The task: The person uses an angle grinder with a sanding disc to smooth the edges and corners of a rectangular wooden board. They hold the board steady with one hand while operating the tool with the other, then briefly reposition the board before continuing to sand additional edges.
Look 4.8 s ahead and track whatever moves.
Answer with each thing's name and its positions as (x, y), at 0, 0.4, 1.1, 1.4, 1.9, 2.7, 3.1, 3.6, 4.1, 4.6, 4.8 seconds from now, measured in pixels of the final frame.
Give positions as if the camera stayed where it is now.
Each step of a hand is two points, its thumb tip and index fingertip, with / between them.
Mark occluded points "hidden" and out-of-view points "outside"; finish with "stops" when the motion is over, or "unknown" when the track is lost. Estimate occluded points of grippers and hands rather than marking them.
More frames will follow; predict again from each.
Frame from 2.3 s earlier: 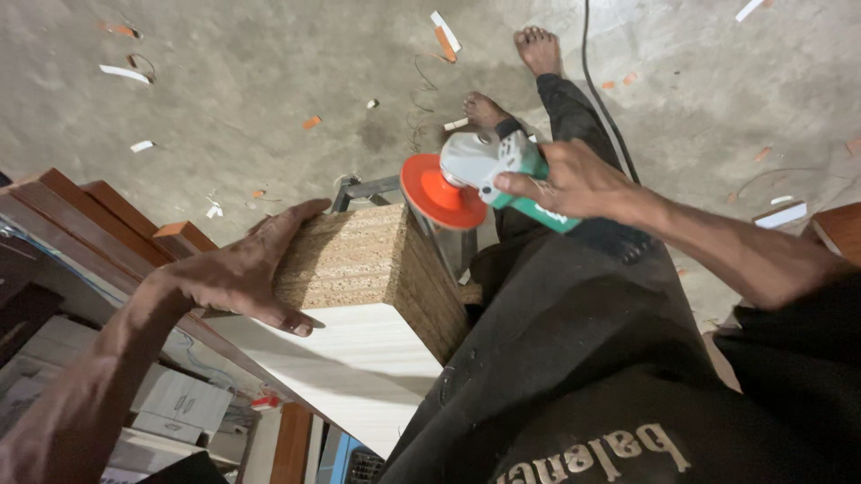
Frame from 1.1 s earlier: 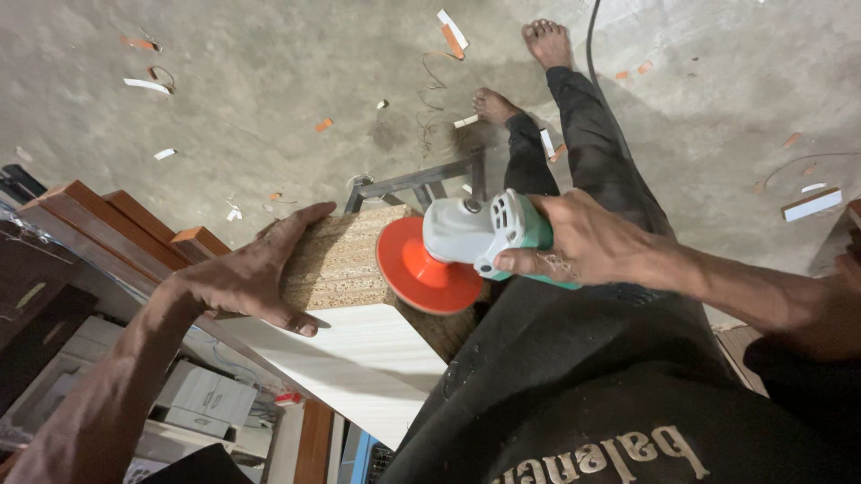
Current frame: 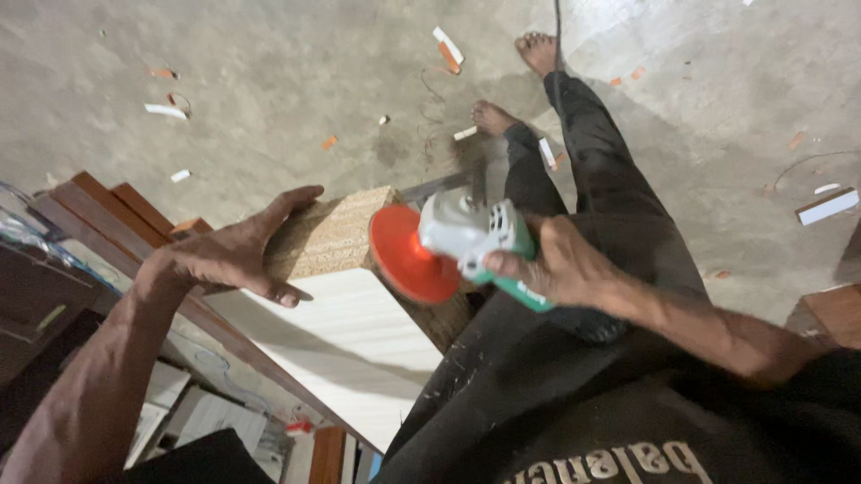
green angle grinder with orange sanding disc: (500, 258) (500, 245) (514, 227) (521, 232) (521, 192) (516, 255) (499, 275) (503, 256) (519, 215) (523, 193) (521, 203)
left hand: (295, 316)/(315, 190) (296, 316)/(314, 193) (306, 312)/(328, 189) (315, 317)/(329, 192) (319, 323)/(335, 193) (316, 313)/(327, 186) (308, 302)/(321, 178) (307, 309)/(320, 182) (319, 308)/(327, 184) (321, 314)/(332, 186) (322, 316)/(333, 189)
right hand: (491, 264)/(496, 242) (488, 246)/(491, 235) (494, 238)/(503, 221) (505, 251)/(517, 228) (500, 206)/(539, 195) (509, 265)/(515, 248) (502, 274)/(501, 258) (504, 250)/(501, 244) (499, 229)/(518, 215) (498, 213)/(529, 200) (499, 216)/(520, 191)

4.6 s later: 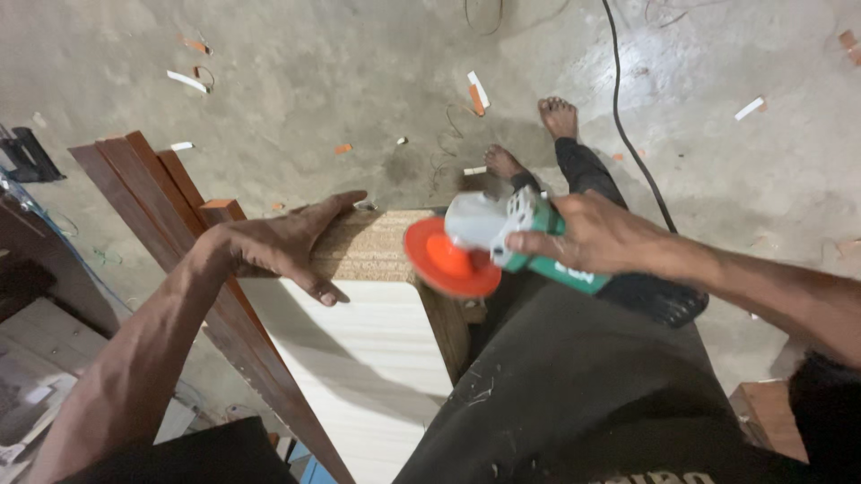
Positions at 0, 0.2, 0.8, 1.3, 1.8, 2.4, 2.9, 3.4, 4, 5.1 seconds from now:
green angle grinder with orange sanding disc: (541, 239) (539, 249) (528, 300) (504, 313) (496, 297) (527, 258) (544, 256) (548, 254) (534, 260) (509, 277)
right hand: (519, 253)/(542, 247) (520, 257)/(537, 237) (527, 310)/(523, 293) (509, 322)/(503, 302) (506, 300)/(497, 291) (515, 253)/(524, 261) (531, 266)/(546, 256) (530, 262)/(539, 235) (523, 266)/(533, 252) (510, 274)/(505, 274)

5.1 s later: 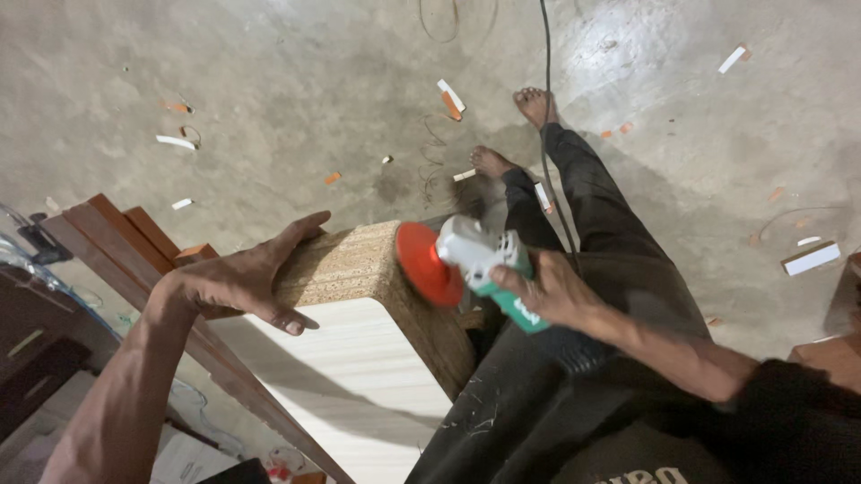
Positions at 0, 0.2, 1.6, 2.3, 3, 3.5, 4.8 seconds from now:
green angle grinder with orange sanding disc: (503, 277) (513, 268) (527, 218) (508, 297) (498, 295) (501, 269) (530, 251)
left hand: (303, 344)/(325, 214) (309, 342)/(327, 214) (321, 356)/(341, 222) (305, 341)/(327, 210) (302, 337)/(320, 207) (301, 341)/(322, 217) (322, 353)/(338, 216)
right hand: (501, 274)/(501, 275) (500, 271)/(510, 268) (501, 225)/(523, 210) (507, 305)/(504, 294) (498, 296)/(494, 290) (495, 266)/(500, 268) (509, 263)/(525, 235)

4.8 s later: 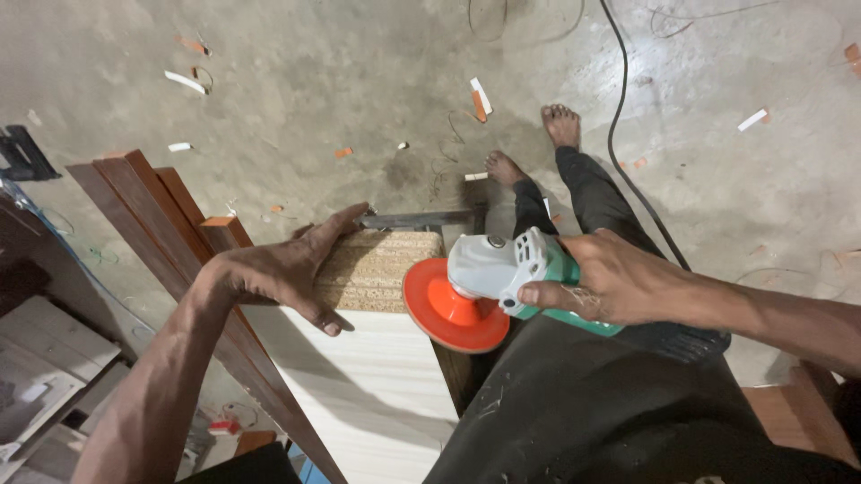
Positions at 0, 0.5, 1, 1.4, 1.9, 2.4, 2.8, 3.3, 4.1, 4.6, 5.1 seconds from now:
green angle grinder with orange sanding disc: (549, 280) (573, 215) (580, 179) (555, 176) (580, 246) (572, 290) (563, 184) (582, 217) (584, 237) (548, 199) (556, 285)
left hand: (333, 343)/(363, 206) (342, 332)/(356, 214) (313, 260)/(314, 252) (313, 251)/(315, 250) (306, 241)/(309, 241) (301, 234)/(304, 234) (306, 252)/(311, 253) (308, 245)/(312, 246) (299, 246)/(303, 244) (305, 270)/(312, 268) (291, 254)/(295, 264)
right hand: (531, 291)/(544, 261) (540, 198)/(567, 209) (529, 174)/(572, 169) (488, 187)/(540, 163) (548, 228)/(562, 239) (575, 250)/(552, 265) (496, 179)/(548, 173) (532, 206)/(570, 209) (564, 202)/(571, 233) (486, 202)/(536, 192) (556, 264)/(541, 273)

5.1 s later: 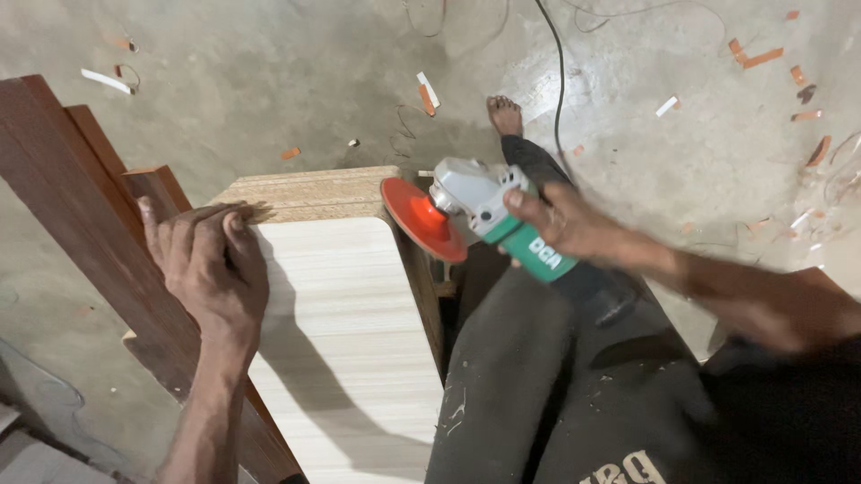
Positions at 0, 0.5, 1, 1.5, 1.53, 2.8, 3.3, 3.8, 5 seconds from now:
green angle grinder with orange sanding disc: (519, 231) (523, 166) (483, 142) (512, 233) (509, 244) (509, 194) (476, 272) (480, 220) (514, 202)
left hand: (233, 211)/(238, 227) (224, 226)/(236, 232) (232, 246)/(239, 254) (211, 235)/(230, 242) (209, 234)/(229, 241) (210, 248)/(228, 257) (186, 246)/(209, 259) (203, 254)/(221, 265) (213, 241)/(232, 251)
right hand: (518, 201)/(502, 229) (490, 138)/(502, 160) (428, 145)/(475, 150) (502, 206)/(493, 231) (502, 216)/(494, 245) (486, 172)/(493, 185) (485, 254)/(480, 269) (481, 203)/(473, 222) (495, 183)/(503, 200)

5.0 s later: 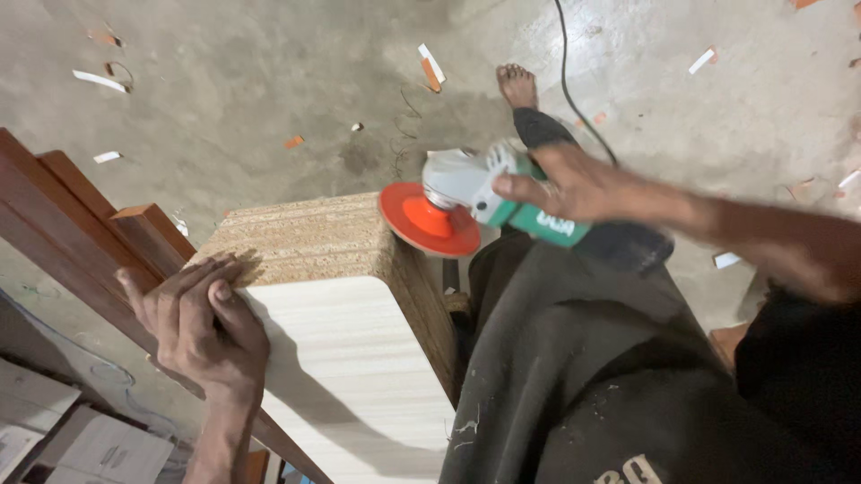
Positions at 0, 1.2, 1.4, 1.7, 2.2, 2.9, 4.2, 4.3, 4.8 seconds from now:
green angle grinder with orange sanding disc: (527, 202) (516, 112) (548, 125) (575, 185) (531, 269) (557, 159) (529, 272) (535, 264) (558, 147)
left hand: (214, 277)/(235, 280) (238, 252)/(250, 253) (236, 242)/(249, 245) (227, 217)/(237, 225) (211, 200)/(233, 207) (214, 242)/(193, 219) (198, 230)/(189, 202) (200, 230)/(190, 200) (223, 230)/(234, 226)
right hand: (505, 187)/(515, 196) (437, 135)/(525, 113) (477, 131)/(532, 121) (545, 150)/(561, 184) (545, 233)/(509, 242) (500, 127)/(540, 159) (546, 243)/(512, 250) (551, 232)/(517, 242) (491, 118)/(531, 148)

